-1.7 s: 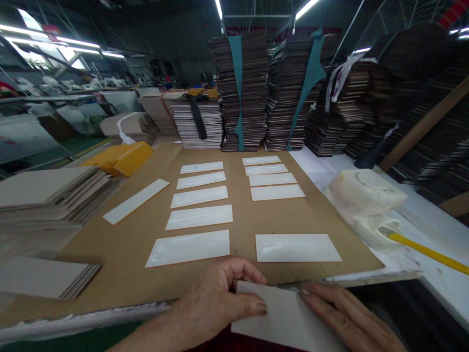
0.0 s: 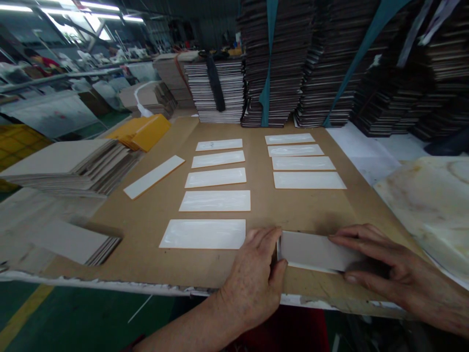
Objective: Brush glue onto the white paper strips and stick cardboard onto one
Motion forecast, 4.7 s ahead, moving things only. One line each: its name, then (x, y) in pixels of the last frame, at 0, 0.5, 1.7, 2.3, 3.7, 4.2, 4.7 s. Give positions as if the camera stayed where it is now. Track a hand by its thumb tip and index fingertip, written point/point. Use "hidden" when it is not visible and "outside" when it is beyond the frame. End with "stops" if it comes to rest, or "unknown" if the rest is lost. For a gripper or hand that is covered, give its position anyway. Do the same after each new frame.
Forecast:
left hand: (280, 263)/(285, 233) (280, 261)/(286, 231) (280, 257)/(291, 247) (280, 254)/(290, 243) (274, 262)/(289, 246) (314, 286)/(302, 250) (312, 289)/(297, 251)
right hand: (344, 270)/(329, 241) (341, 268)/(326, 239) (359, 271)/(345, 240) (368, 269)/(356, 242) (380, 284)/(350, 255) (392, 297)/(349, 257) (380, 292)/(371, 257)

